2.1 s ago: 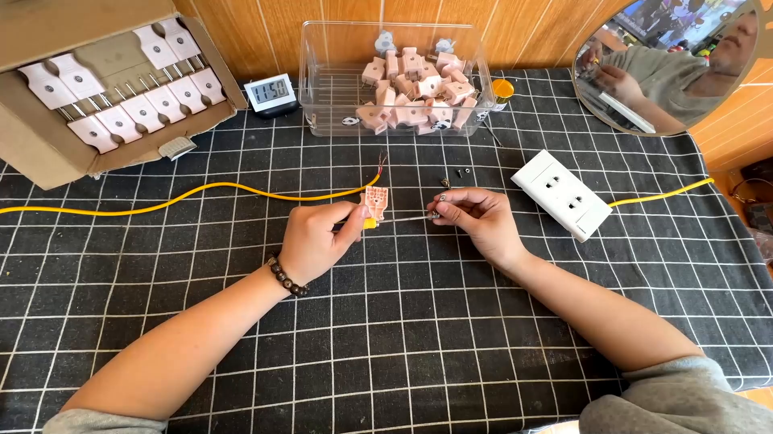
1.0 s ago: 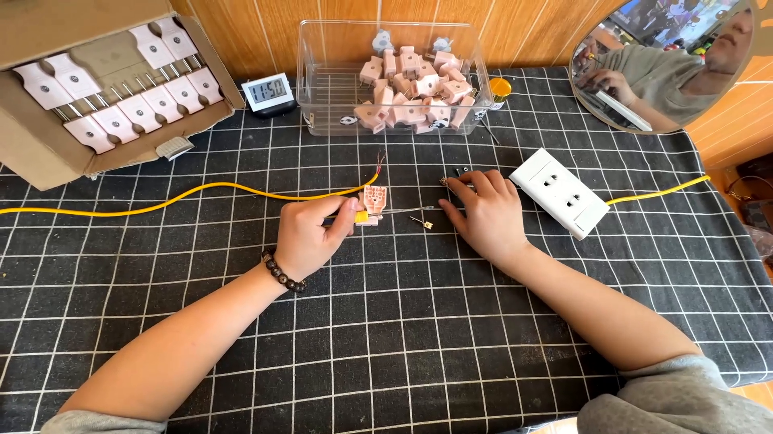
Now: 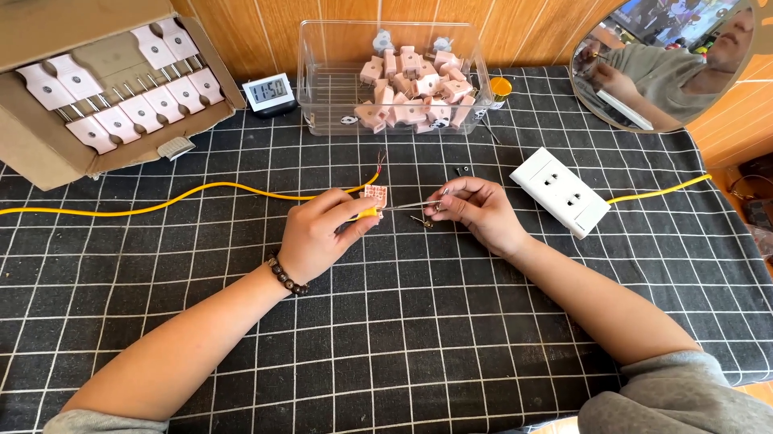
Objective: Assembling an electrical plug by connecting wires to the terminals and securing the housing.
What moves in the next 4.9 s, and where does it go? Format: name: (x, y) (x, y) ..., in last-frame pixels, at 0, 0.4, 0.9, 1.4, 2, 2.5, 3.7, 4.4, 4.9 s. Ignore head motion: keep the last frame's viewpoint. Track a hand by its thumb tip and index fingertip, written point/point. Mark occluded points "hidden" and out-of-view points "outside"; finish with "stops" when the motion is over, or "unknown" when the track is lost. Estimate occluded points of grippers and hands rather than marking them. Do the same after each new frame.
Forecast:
left hand: (374, 215)/(377, 203) (371, 212)/(378, 201) (370, 215)/(380, 204) (373, 220)/(384, 194) (373, 220)/(388, 220) (369, 217)/(384, 211) (361, 206)/(370, 198) (368, 215)/(379, 205) (368, 217)/(378, 199)
right hand: (443, 197)/(439, 195) (447, 195)/(441, 186) (445, 195)/(444, 188) (450, 191)/(448, 185) (434, 207)/(433, 201) (451, 185)/(447, 180) (440, 200)/(439, 192) stops

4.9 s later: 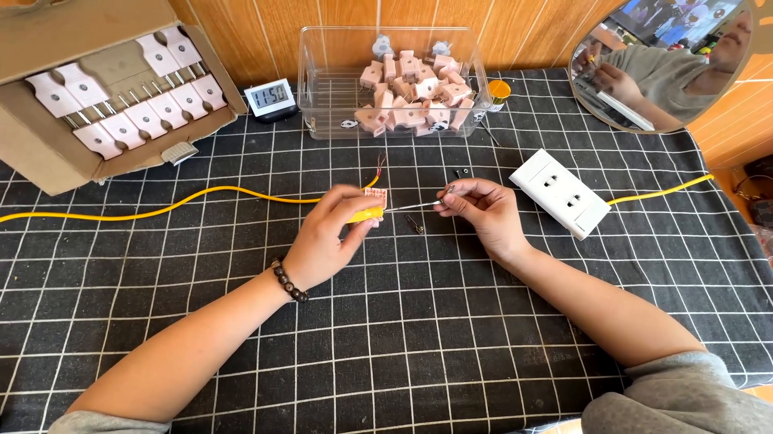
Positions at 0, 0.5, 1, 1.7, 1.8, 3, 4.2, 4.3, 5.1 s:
yellow-handled screwdriver: (376, 212) (371, 217) (401, 274) stops
yellow cable with stripped end: (220, 188) (220, 188) (220, 188) (230, 206) (233, 207) (236, 212) (230, 210) (230, 211) (241, 239)
metal plug pin: (443, 198) (441, 201) (447, 190) (445, 197) (445, 197) (442, 211) (434, 224) (434, 223) (448, 200)
left hand: (370, 217)/(381, 199) (362, 208)/(369, 208) (403, 284)/(398, 269) (358, 207)/(364, 197) (367, 214)/(376, 200) (379, 240)/(389, 242) (371, 232)/(380, 233) (372, 233)/(380, 234) (398, 266)/(399, 246)
right hand: (446, 195)/(446, 189) (443, 201)/(443, 194) (449, 189)/(448, 184) (449, 196)/(445, 191) (449, 197)/(446, 193) (446, 208)/(439, 202) (441, 220)/(436, 215) (441, 219)/(436, 214) (454, 193)/(450, 190)

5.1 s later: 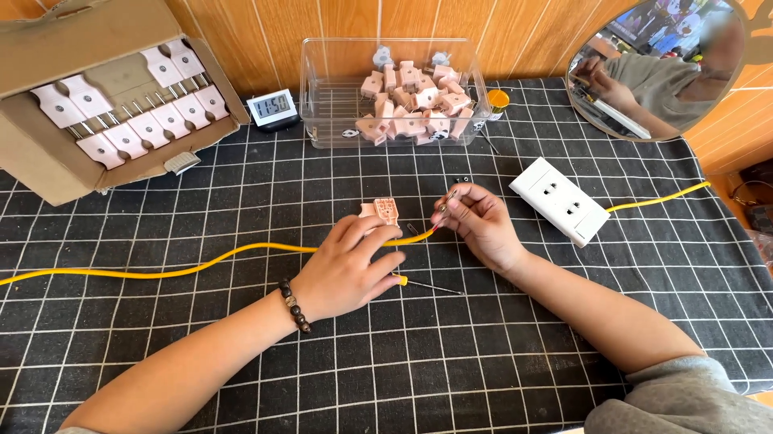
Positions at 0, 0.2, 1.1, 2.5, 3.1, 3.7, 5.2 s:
yellow-handled screwdriver: (402, 280) (400, 282) (368, 222) (370, 218) (373, 229) (386, 234) (376, 271)
metal plug pin: (413, 229) (413, 229) (413, 229) (413, 229) (413, 229) (413, 229) (436, 216)
metal plug pin: (446, 207) (451, 200) (442, 210) (435, 213) (434, 214) (433, 218) (430, 202)
left hand: (397, 274)/(398, 254) (396, 287)/(386, 267) (363, 221)/(372, 216) (369, 230)/(379, 226) (374, 236)/(371, 216) (375, 245)/(390, 231) (387, 264)/(388, 257)
right hand: (452, 201)/(448, 198) (455, 194)/(451, 189) (442, 206)/(439, 202) (437, 209)/(435, 207) (437, 210)/(434, 208) (434, 216)/(434, 214) (431, 218)/(430, 210)

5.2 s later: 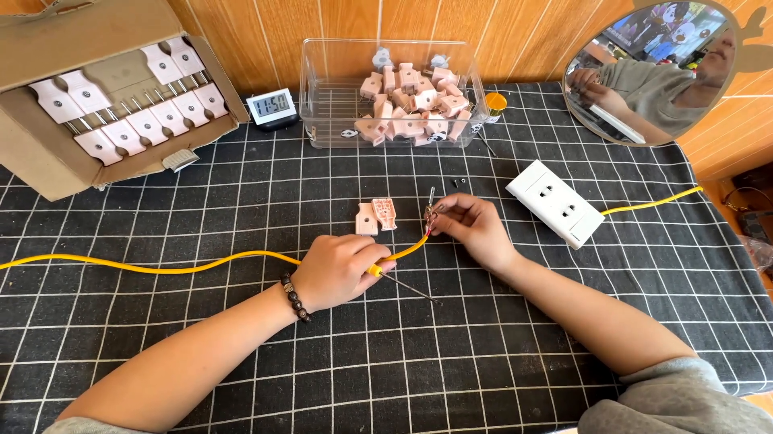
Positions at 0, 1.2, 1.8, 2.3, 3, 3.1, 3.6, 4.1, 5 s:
yellow-handled screwdriver: (376, 271) (377, 276) (374, 267) (379, 264) (370, 231) (370, 232) (384, 233) stops
yellow cable with stripped end: (236, 256) (237, 257) (237, 256) (237, 254) (230, 246) stops
left hand: (388, 264)/(388, 258) (388, 270)/(388, 265) (385, 265)/(387, 260) (387, 266)/(395, 245) (365, 223)/(369, 226) (364, 223)/(365, 228) (382, 248)/(392, 237) (381, 244)/(381, 230) (383, 250)/(394, 245)

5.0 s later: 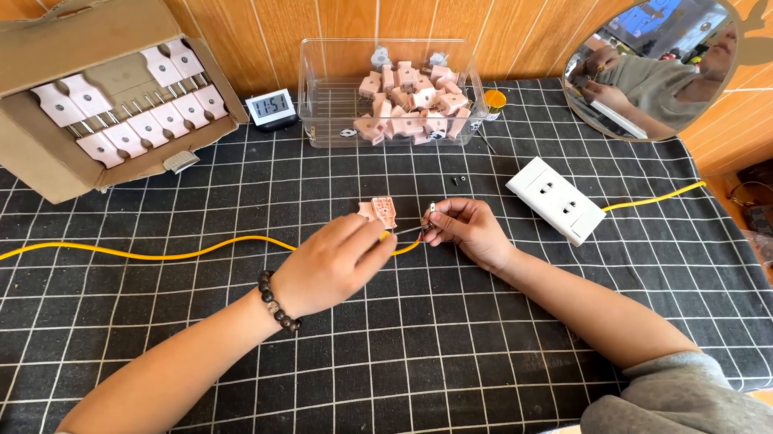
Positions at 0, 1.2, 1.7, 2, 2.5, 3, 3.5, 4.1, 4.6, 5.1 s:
yellow-handled screwdriver: (385, 235) (328, 198) stops
yellow cable with stripped end: (230, 240) (225, 247) (227, 246) (226, 246) (226, 246) (232, 247) (236, 257) (236, 259) (239, 265) (240, 274)
metal plug pin: (429, 223) (408, 193) (402, 189) (401, 191) (409, 197) (417, 198) (431, 205) (431, 207) (432, 217) (436, 218)
metal plug pin: (431, 210) (399, 186) (396, 179) (396, 180) (404, 187) (413, 187) (427, 195) (425, 203) (423, 215) (423, 216)
pink plug housing base, ribbed inside: (384, 211) (384, 211) (389, 215) (393, 221) (410, 236) (433, 213) (434, 213) (428, 215) (430, 223) (429, 228)
left hand: (383, 247)/(393, 242) (381, 249)/(381, 248) (381, 239)/(378, 239) (381, 239)/(378, 240) (383, 242)/(383, 242) (385, 247)/(396, 239) (391, 253)/(412, 240) (391, 252)/(410, 243) (393, 259)/(413, 250) (394, 275)/(418, 260)
right hand: (430, 215)/(423, 216) (432, 221)/(423, 189) (403, 270)/(396, 236) (406, 263)/(391, 231) (417, 243)/(404, 215) (435, 220)/(426, 202) (424, 224)/(415, 198) (429, 226)/(411, 204) (422, 227)/(411, 210) (429, 221)/(413, 212)

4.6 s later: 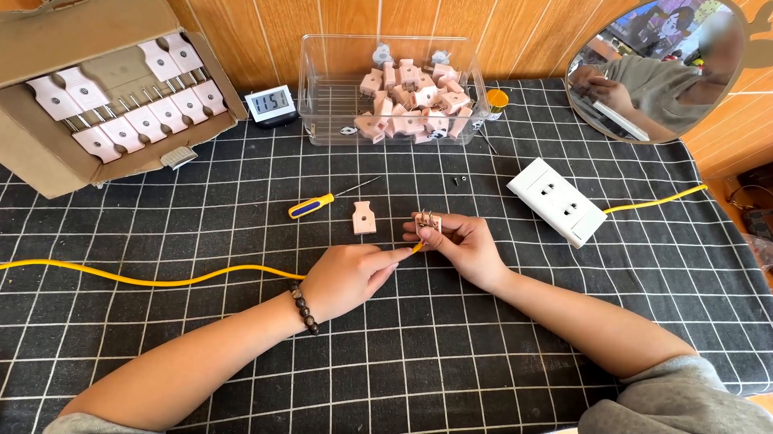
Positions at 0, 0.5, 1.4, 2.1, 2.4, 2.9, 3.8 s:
pink plug housing base, ribbed inside: (429, 227) (428, 232) (422, 239) stops
pink plug housing cover: (364, 217) (364, 217) hidden (383, 226) (384, 227) (384, 228) (414, 240)
left hand: (391, 263)/(411, 254) (392, 279)/(416, 264) (386, 245)/(410, 212) (381, 256)/(387, 229) (383, 244)/(386, 229) (386, 248)/(389, 225) (408, 263)/(417, 248)
right hand: (421, 231)/(410, 213) (427, 225)/(412, 215) (417, 231)/(402, 238) (419, 228)/(404, 232) (416, 231)/(401, 234) (414, 231)/(400, 234) (410, 260)/(397, 236)

